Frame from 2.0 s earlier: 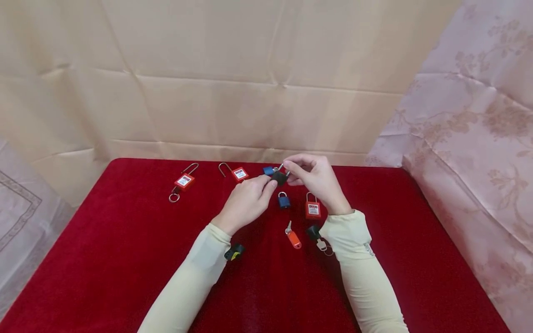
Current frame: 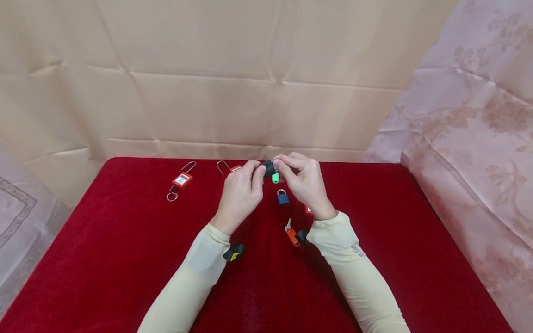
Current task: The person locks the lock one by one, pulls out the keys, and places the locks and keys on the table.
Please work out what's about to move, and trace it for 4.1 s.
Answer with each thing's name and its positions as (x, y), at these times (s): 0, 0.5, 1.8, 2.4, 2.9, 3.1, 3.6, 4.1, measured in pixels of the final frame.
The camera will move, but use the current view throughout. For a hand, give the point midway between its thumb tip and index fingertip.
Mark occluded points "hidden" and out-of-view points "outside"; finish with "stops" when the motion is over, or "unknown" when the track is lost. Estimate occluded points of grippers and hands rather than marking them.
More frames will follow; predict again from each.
black padlock: (269, 168) (273, 170) (273, 163) stops
left hand: (265, 172) (271, 175) (271, 171) (276, 171) (276, 174) (275, 174) (276, 177) (276, 180)

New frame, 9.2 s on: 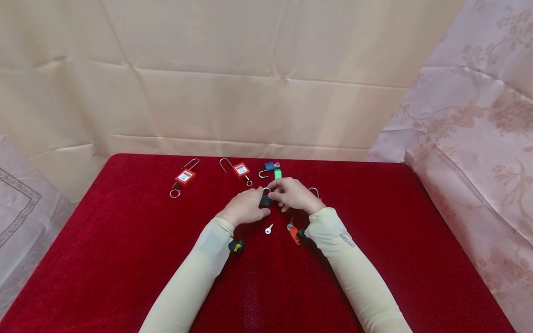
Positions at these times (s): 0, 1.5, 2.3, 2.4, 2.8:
key with green tag: (278, 172) (276, 178) (271, 180) (271, 180) (271, 176)
left hand: (267, 200) (264, 200) (264, 204) (263, 201) (255, 181)
right hand: (268, 194) (271, 166) (267, 169) (266, 166) (273, 156)

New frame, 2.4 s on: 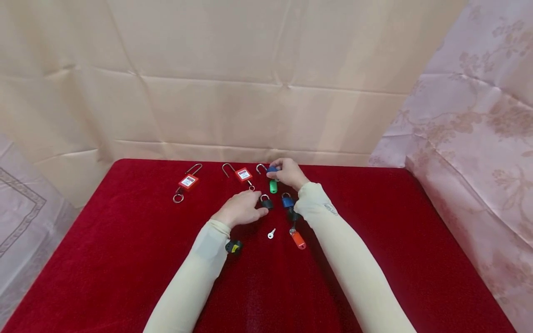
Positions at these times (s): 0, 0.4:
left hand: (266, 205) (258, 185)
right hand: (269, 171) (275, 160)

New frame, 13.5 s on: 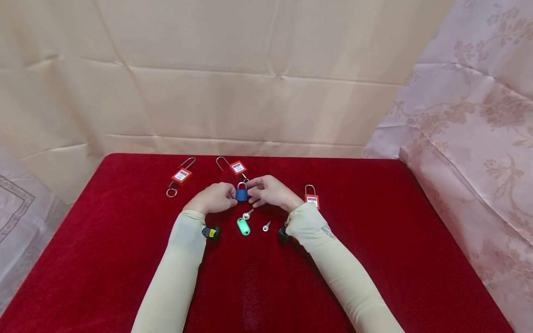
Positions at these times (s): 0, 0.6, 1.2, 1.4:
right hand: (248, 190) (248, 191) (250, 182) (250, 172)

